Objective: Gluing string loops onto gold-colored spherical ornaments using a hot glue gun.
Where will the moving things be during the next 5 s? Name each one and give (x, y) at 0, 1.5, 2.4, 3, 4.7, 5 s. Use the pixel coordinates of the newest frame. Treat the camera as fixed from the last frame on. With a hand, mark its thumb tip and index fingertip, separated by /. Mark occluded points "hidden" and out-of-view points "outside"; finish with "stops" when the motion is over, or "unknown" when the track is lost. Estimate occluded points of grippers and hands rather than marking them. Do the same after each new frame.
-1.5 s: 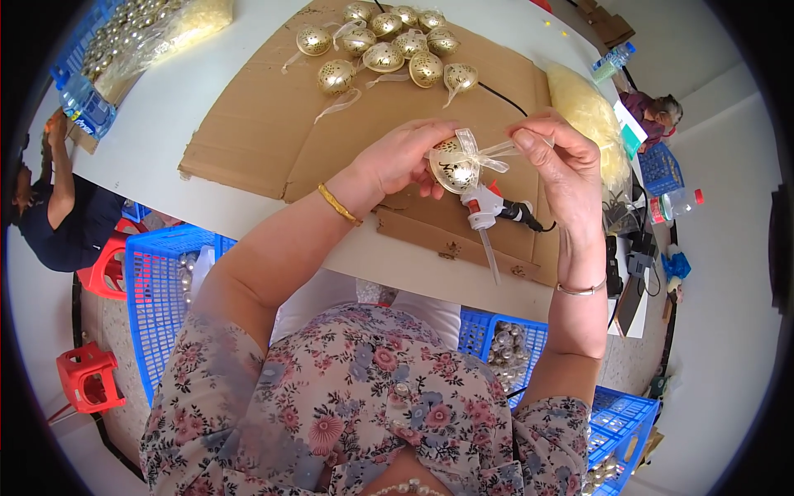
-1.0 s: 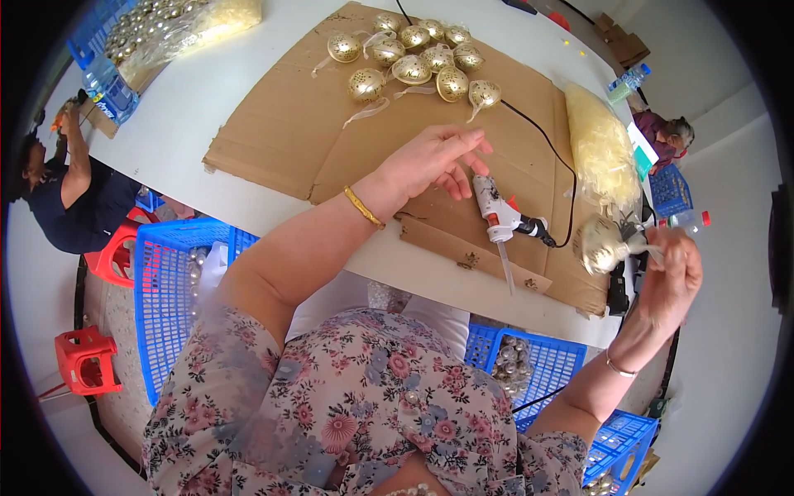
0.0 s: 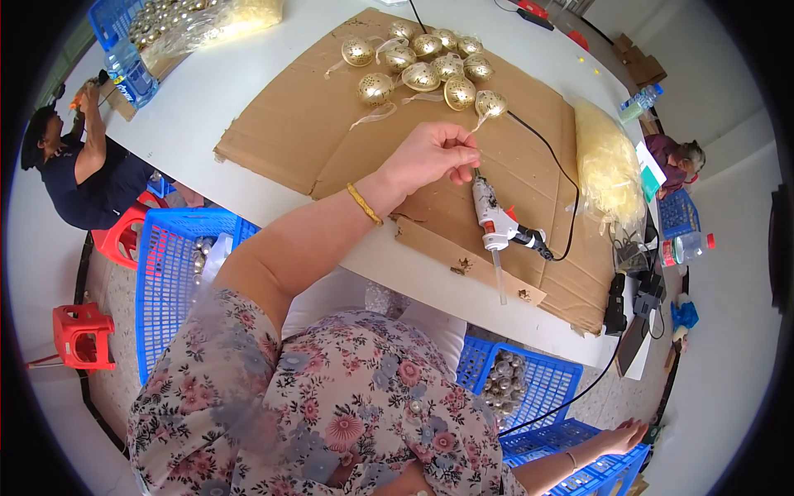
gold ornament with ribbon loop: (490, 105) (487, 148) (483, 159) (477, 154) (477, 159) (488, 184)
left hand: (475, 152)/(475, 154) (492, 162)/(495, 126) (480, 156)/(488, 130) (470, 143)/(488, 135) (483, 189)/(490, 147) (486, 218)/(504, 169)
right hand: (641, 424)/(645, 422) (479, 170)/(499, 125) (533, 136)/(527, 128) (522, 118)/(513, 111) (542, 111)/(535, 107) (519, 124)/(514, 119)

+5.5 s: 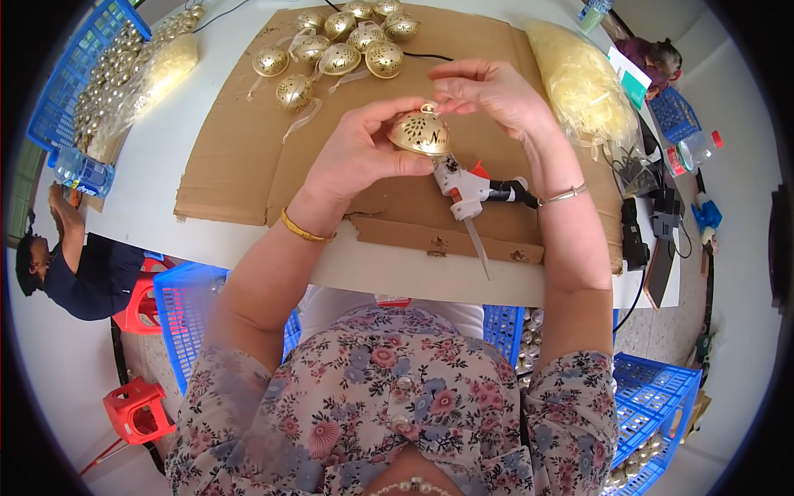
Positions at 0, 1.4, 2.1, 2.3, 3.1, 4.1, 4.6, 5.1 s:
gold ornament with ribbon loop: (419, 134) (413, 134) (414, 133) (413, 131) (411, 133) (407, 128) (410, 140) (399, 121)
white hot glue gun: (465, 188) (508, 147) (497, 141) (497, 141) (500, 143) (522, 132) (550, 124) (503, 139)
left hand: (431, 171)/(438, 111) (426, 161)/(426, 111) (427, 159)/(425, 109) (425, 160)/(423, 107) (426, 161)/(424, 107) (423, 157)/(417, 104) (424, 168)/(422, 118) (417, 144)/(405, 100)
right hand: (443, 89)/(438, 83) (538, 198)/(501, 153) (528, 190)/(502, 159) (523, 195)/(503, 155) (526, 188)/(507, 165) (547, 182)/(520, 150) (576, 188)/(523, 134) (530, 180)/(500, 149)

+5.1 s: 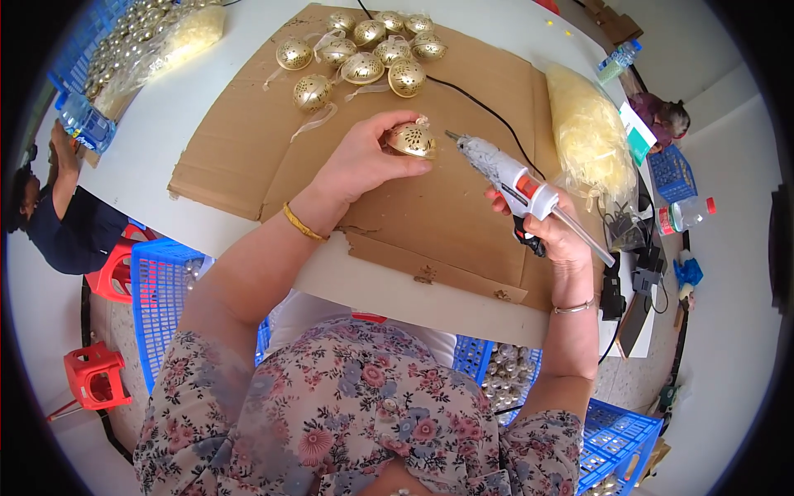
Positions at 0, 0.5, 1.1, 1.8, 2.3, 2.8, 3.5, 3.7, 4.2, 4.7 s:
gold ornament with ribbon loop: (411, 141) (357, 93) (371, 100) (412, 133) (425, 152) (429, 160) (427, 160) (426, 161) (427, 160) (420, 138)
white hot glue gun: (511, 180) (457, 221) stops
sheer cream ribbon bow: hidden hidden hidden (530, 199) (459, 160) (448, 147) (444, 147) (436, 138) (438, 134) (438, 118)
left hand: (424, 168)/(419, 122) (374, 101)/(350, 75) (388, 111)/(364, 81) (421, 154)/(419, 111) (435, 176)/(436, 131) (436, 189)/(444, 142) (435, 191)/(444, 147) (435, 191)/(446, 149) (436, 189)/(445, 148) (433, 170)/(431, 120)
right hand: (529, 223)/(502, 186) (481, 247)/(474, 206) (593, 209)/(595, 204) (560, 196)/(557, 192) (469, 137)/(466, 140) (448, 117)/(448, 122) (448, 121)/(439, 114) (450, 128)/(436, 115) (460, 139)/(445, 115) (492, 141)/(467, 131)

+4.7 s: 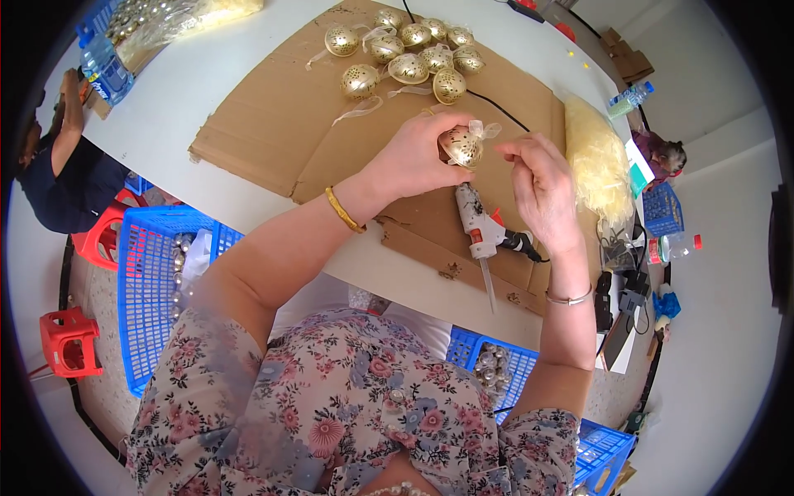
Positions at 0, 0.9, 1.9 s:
left hand: (468, 178)/(473, 132) (467, 154)/(486, 131) (468, 172)/(472, 127)
right hand: (527, 161)/(508, 149) (494, 188)/(493, 151) (491, 191)/(488, 149)

